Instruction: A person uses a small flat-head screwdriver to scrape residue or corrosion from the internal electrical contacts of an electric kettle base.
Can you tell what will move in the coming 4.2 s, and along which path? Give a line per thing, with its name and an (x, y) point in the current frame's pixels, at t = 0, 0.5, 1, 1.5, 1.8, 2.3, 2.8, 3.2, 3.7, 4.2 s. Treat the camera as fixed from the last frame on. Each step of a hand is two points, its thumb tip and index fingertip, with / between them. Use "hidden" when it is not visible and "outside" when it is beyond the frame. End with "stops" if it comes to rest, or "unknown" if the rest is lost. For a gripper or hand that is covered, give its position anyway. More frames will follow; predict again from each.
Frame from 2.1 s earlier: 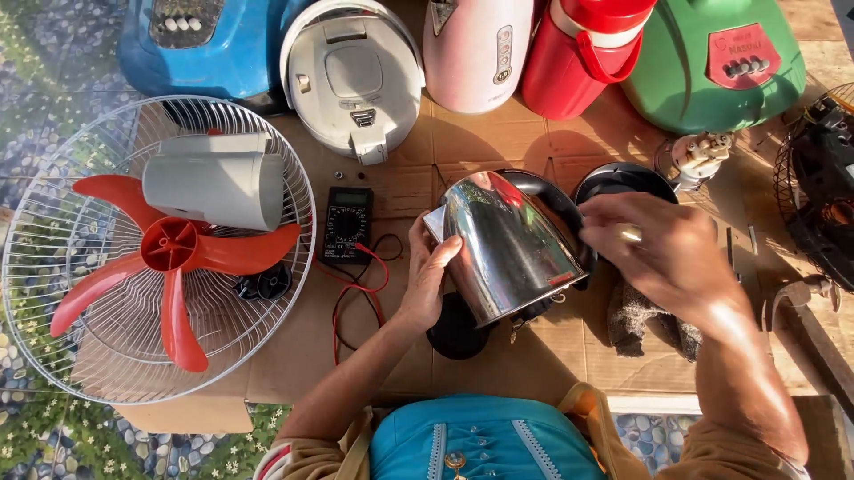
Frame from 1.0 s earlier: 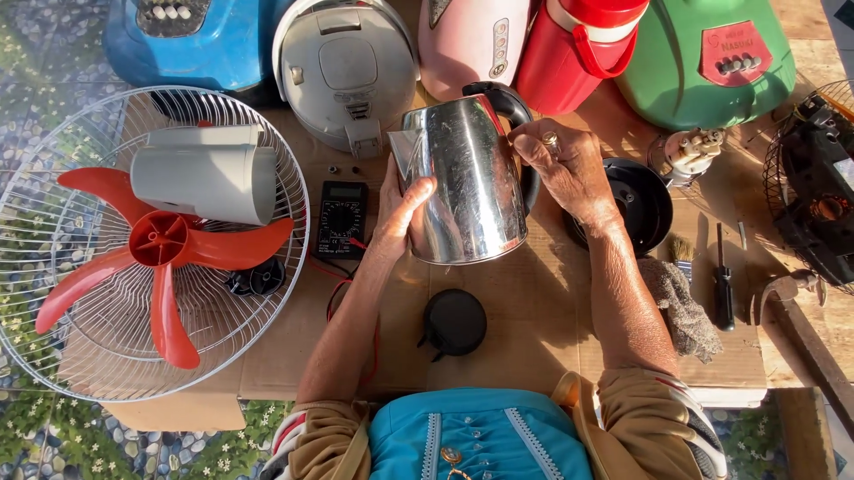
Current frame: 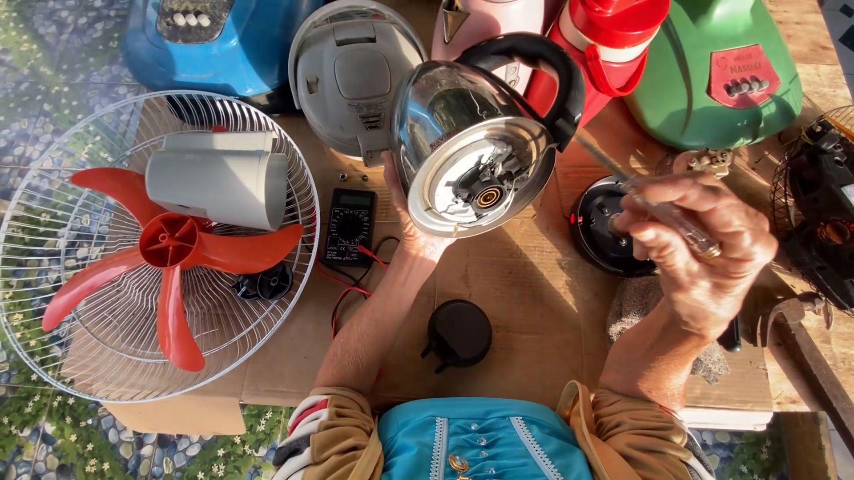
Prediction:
stainless steel electric kettle: (470, 147) (477, 176) hidden hidden hidden hidden hidden (472, 200) stops
clear-handled flat-head screwdriver: (650, 200) (603, 210) (634, 220) (557, 245) (586, 228) (602, 201) (565, 206) (545, 208) (547, 219) (542, 219)
left hand: (386, 156)/(443, 127) (399, 181)/(469, 163) unknown
right hand: (636, 228)/(644, 209) (632, 226)/(629, 201) (676, 240)/(665, 211) (559, 280)/(554, 271) (592, 252)/(616, 252) (597, 210)/(621, 195) (562, 218)/(572, 203) (547, 213)/(563, 204) (541, 221)/(556, 215) (541, 221)/(556, 218)

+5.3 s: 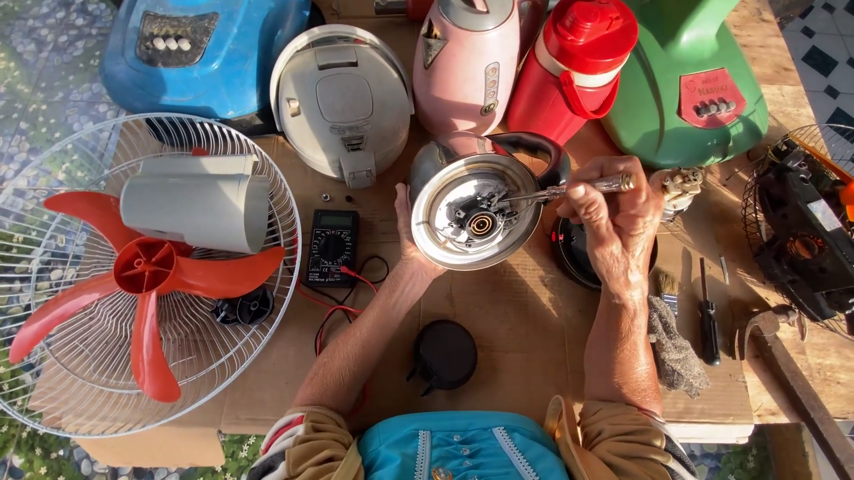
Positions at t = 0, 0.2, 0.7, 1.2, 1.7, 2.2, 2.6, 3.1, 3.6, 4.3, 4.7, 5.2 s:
stainless steel electric kettle: (475, 199) (467, 201) (464, 201) (461, 200) (460, 198) (460, 195) (456, 199) (447, 205) stops
clear-handled flat-head screwdriver: (563, 191) (566, 184) (555, 185) (552, 185) (542, 187) (554, 181) (563, 175) (546, 193) (535, 190) (538, 188) (545, 188) (547, 194)
left hand: (396, 182)/(455, 178) (392, 181)/(453, 178) (390, 184)/(453, 181) (388, 186)/(451, 182) (382, 191)/(445, 187) (336, 220)/(398, 214) (328, 227)/(391, 220) (328, 234)/(388, 226) (329, 237)/(389, 228) (330, 241)/(389, 233) (376, 204)/(438, 198) (375, 205)/(436, 198)
right hand: (576, 178)/(587, 177) (579, 168)/(581, 172) (575, 165)/(570, 172) (573, 162)/(567, 174) (553, 173)/(558, 177) (572, 164)/(572, 174) (582, 158)/(574, 173) (557, 180)/(562, 184) (552, 179)/(555, 183) (559, 175)/(557, 182) (558, 175)/(557, 184) (563, 185)/(560, 189)

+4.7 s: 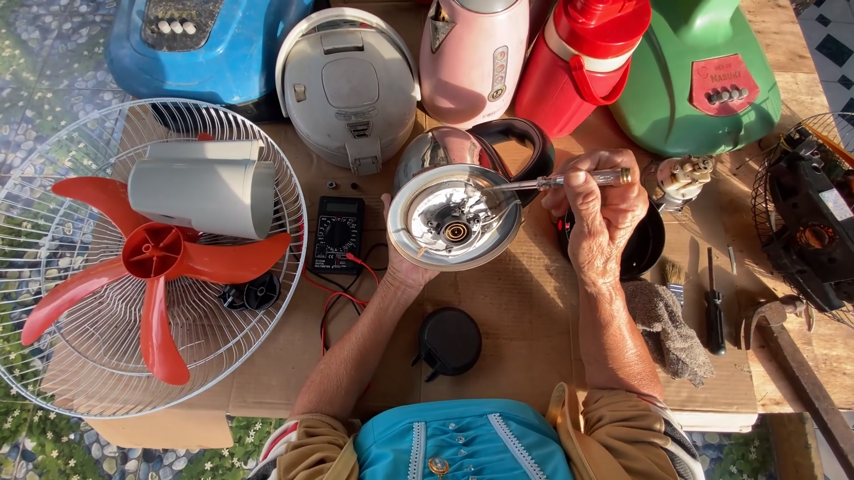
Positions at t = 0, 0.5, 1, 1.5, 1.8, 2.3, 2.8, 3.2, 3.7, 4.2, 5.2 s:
clear-handled flat-head screwdriver: (558, 181) (559, 188) (551, 196) (543, 204) (530, 203) (541, 210) (535, 207) (544, 208) (537, 208) (538, 205) (566, 201)
right hand: (572, 169)/(569, 178) (576, 179)/(573, 182) (557, 188)/(559, 189) (554, 190)/(560, 193) (531, 195)/(540, 194) (537, 203)/(548, 196) (533, 198)/(539, 201) (543, 197)/(549, 192) (530, 195)/(544, 195) (539, 191)/(549, 192) (579, 189)/(579, 190)

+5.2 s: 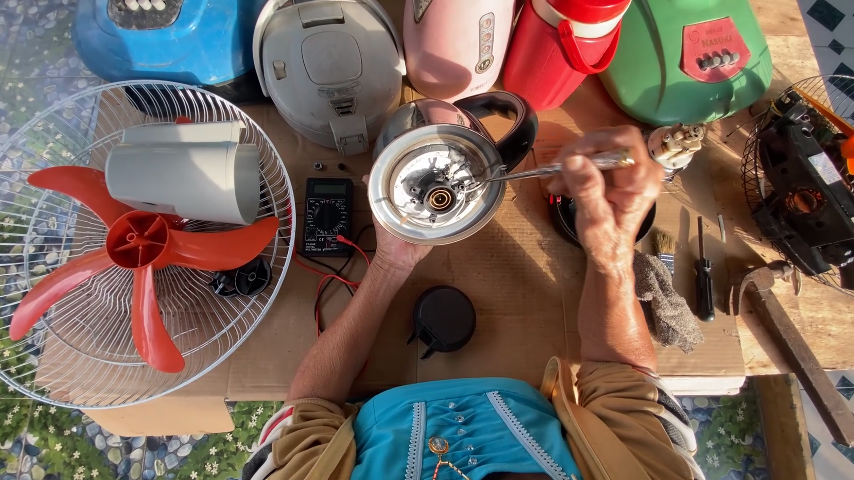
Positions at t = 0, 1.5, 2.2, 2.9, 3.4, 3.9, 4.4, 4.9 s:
clear-handled flat-head screwdriver: (558, 168) (533, 197) (516, 204) (508, 205) (511, 211) (500, 206) (502, 200) (506, 190)
right hand: (570, 155)/(571, 157) (529, 183)/(544, 185) (510, 200)/(523, 198) (503, 214)/(509, 203) (505, 215)/(514, 204) (493, 213)/(503, 203) (496, 210)/(511, 198) (499, 194)/(512, 180)

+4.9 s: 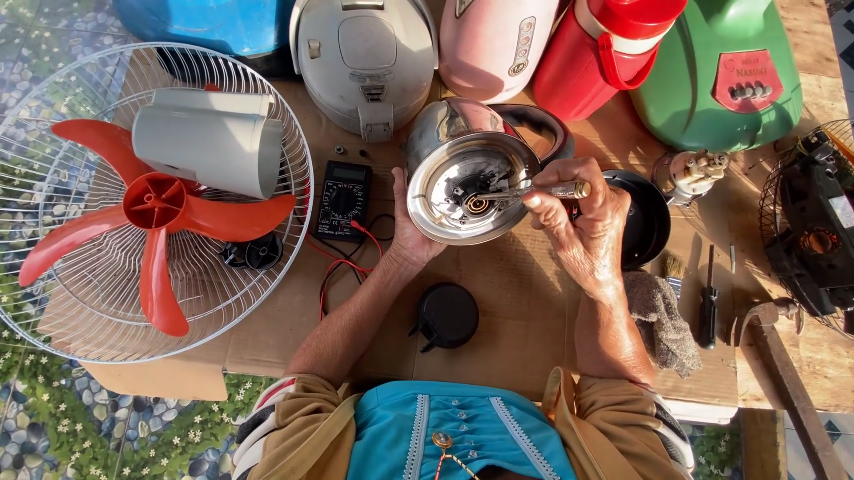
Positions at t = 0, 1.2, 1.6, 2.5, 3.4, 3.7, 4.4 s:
left hand: (394, 168)/(456, 161) (395, 169)/(455, 161) (394, 172)/(455, 162) (392, 168)/(455, 160) (402, 179)/(457, 170) (393, 181)/(456, 173) (388, 189)/(457, 180)
right hand: (526, 196)/(541, 184) (514, 198)/(533, 182) (515, 206)/(525, 183) (538, 197)/(550, 186) (545, 195)/(556, 186) (540, 199)/(549, 191) (530, 201)/(536, 191)

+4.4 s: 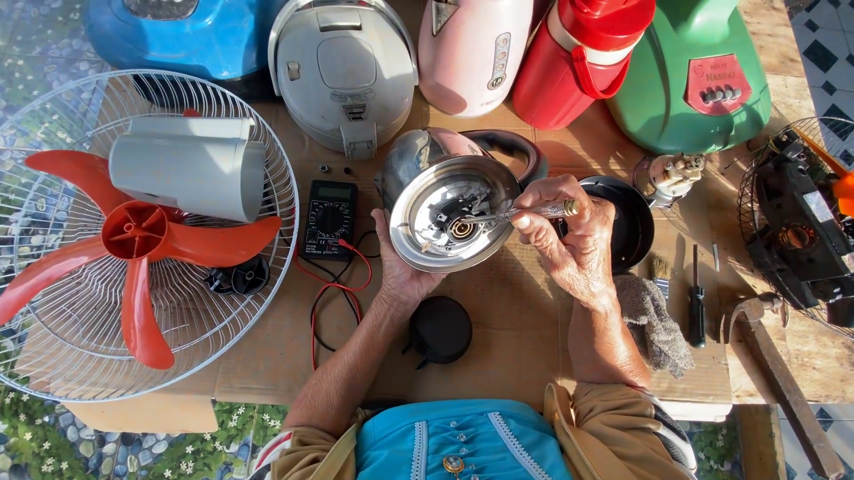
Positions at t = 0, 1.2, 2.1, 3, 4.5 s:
clear-handled flat-head screwdriver: (520, 213) (529, 230) (533, 238) (510, 233) (512, 247)
right hand: (514, 217)/(520, 207) (521, 232)/(531, 223) (517, 240)/(524, 232) (500, 238)/(509, 230) (495, 251)/(504, 242)

